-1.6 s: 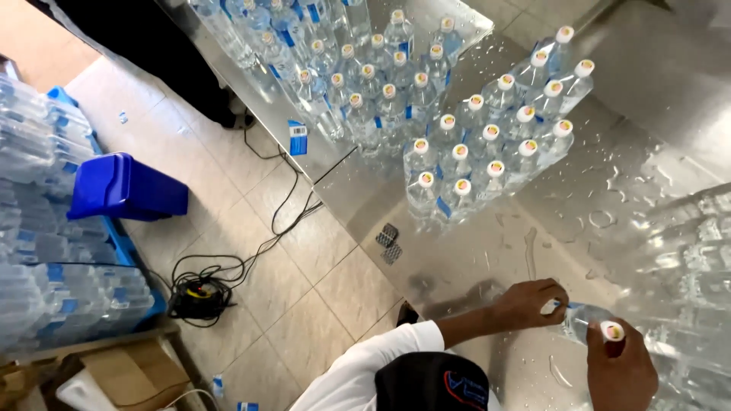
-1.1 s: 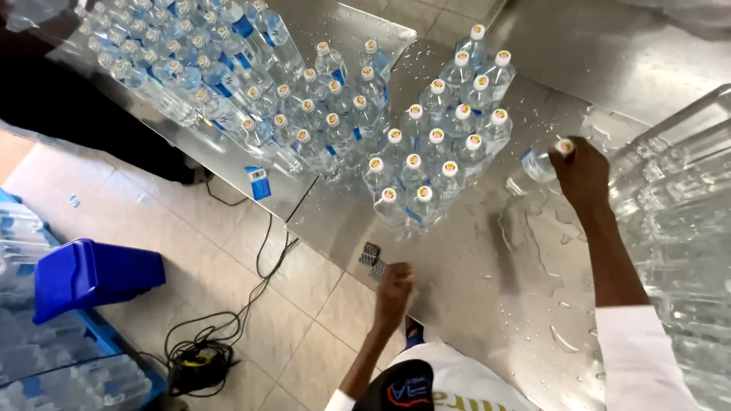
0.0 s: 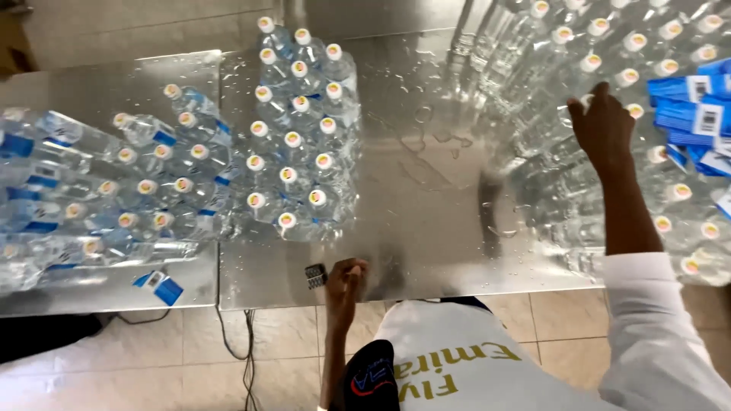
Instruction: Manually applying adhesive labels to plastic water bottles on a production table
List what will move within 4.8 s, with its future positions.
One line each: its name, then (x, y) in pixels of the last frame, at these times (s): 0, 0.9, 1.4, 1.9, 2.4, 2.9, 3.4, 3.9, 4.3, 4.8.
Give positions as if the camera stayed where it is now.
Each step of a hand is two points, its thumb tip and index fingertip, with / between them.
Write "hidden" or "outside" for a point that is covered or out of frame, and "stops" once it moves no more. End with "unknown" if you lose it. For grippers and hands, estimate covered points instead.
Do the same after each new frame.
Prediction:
clear water bottle with white cap: hidden (489, 195) (489, 195) (489, 195) (489, 195) (469, 206) (441, 232) stops
blue and white bottle label: hidden hidden (653, 90) (534, 161) (402, 240) (397, 208) (414, 214) (435, 218) (429, 222) (454, 230)
left hand: (356, 267)/(364, 264) (478, 252)/(455, 228) (400, 286)/(400, 265) (436, 254)/(423, 221) (393, 251)/(383, 239) (400, 225)/(386, 216) (433, 221)/(422, 219) (423, 224)/(410, 207) (418, 217)/(413, 208) (436, 205)/(454, 231)
right hand: (571, 99)/(595, 96) (588, 165)/(592, 148) (620, 124)/(639, 106) (554, 141)/(555, 121) (486, 191)/(503, 171) (466, 200)/(481, 180) (467, 221)/(452, 193) (436, 209)/(437, 193) (411, 236)/(431, 216) (451, 199)/(468, 214)

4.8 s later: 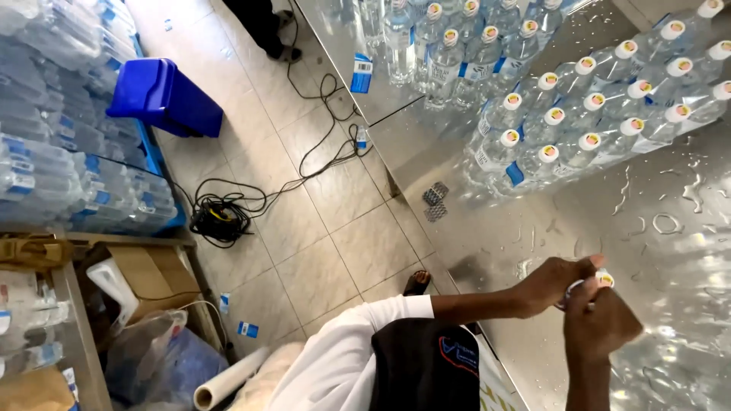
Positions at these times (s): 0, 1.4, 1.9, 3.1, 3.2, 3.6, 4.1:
blue and white bottle label: (571, 293) (560, 312) (558, 314) (566, 306) (553, 310) (499, 260) (473, 292)
left hand: (604, 260)/(580, 291) (569, 273)/(566, 296) (562, 285)/(578, 285) (561, 286)/(575, 291) (553, 288)/(559, 298) (480, 228)/(500, 222) (449, 266)/(462, 264)
right hand: (600, 279)/(586, 304) (575, 307)/(575, 304) (591, 302)/(579, 306) (604, 317)/(623, 300) (592, 306)/(605, 289) (534, 287)/(537, 258) (509, 287)/(502, 265)

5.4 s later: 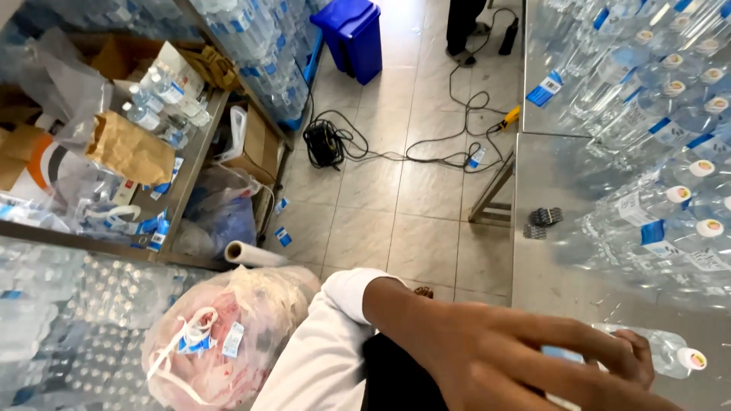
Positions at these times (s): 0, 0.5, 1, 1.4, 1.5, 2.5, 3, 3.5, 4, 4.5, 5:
blue and white bottle label: (565, 356) (574, 353) (549, 357) (554, 370) (562, 365) (642, 329) (644, 386) (655, 382) (668, 376) (670, 355) (648, 350)
left hand: outside (507, 388)/(558, 407) (569, 329)/(578, 328) (566, 339)/(554, 350) (570, 337)/(556, 348) (633, 325)/(662, 325) (654, 389)/(701, 387) (672, 374)/(726, 387) (650, 365)/(704, 383) (651, 348)/(687, 332) (650, 329)/(676, 324)
right hand: (606, 341)/(606, 338) (614, 344)/(617, 341) (581, 348)/(583, 340) (590, 350)/(584, 346) (594, 349)/(584, 345) outside unknown

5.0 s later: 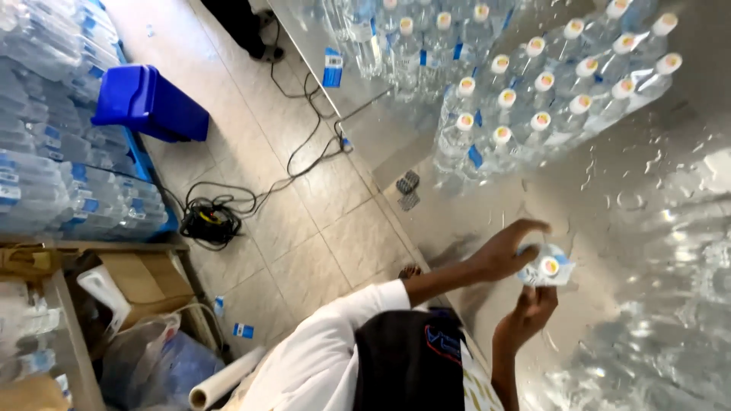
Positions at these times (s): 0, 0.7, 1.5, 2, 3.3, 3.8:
clear water bottle with white cap: (541, 266) (547, 274) (532, 265) (530, 270) (595, 190) (672, 85)
blue and white bottle label: (544, 268) (543, 273) (525, 266) (522, 268) (587, 192) (661, 91)
left hand: (535, 248)/(548, 228) (538, 266)/(548, 246) (520, 247)/(542, 238) (520, 249)/(539, 248) (458, 215)/(466, 202) (368, 220)/(362, 212)
right hand: (531, 284)/(544, 271) (567, 286)/(575, 272) (537, 287)/(556, 274) (542, 296)/(560, 278) (563, 198)/(606, 191) (621, 121)/(676, 89)

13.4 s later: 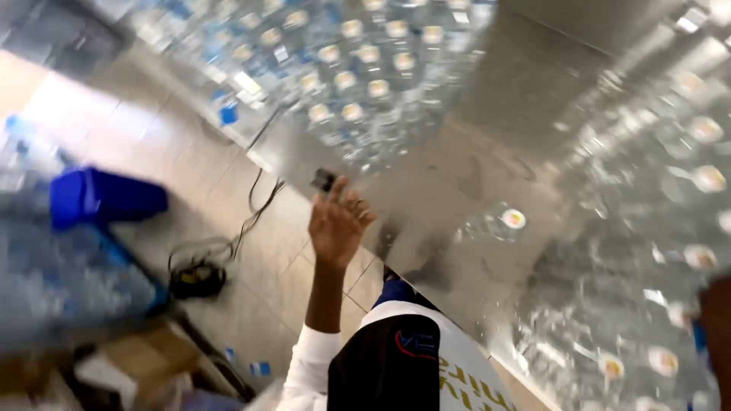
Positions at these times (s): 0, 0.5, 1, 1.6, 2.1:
blue and white bottle label: hidden hidden (415, 181) (444, 230) (419, 231)
left hand: (316, 199)/(341, 177) (421, 199)/(441, 169) (402, 178)/(405, 168) (445, 205)/(465, 223) (429, 185)/(435, 214)

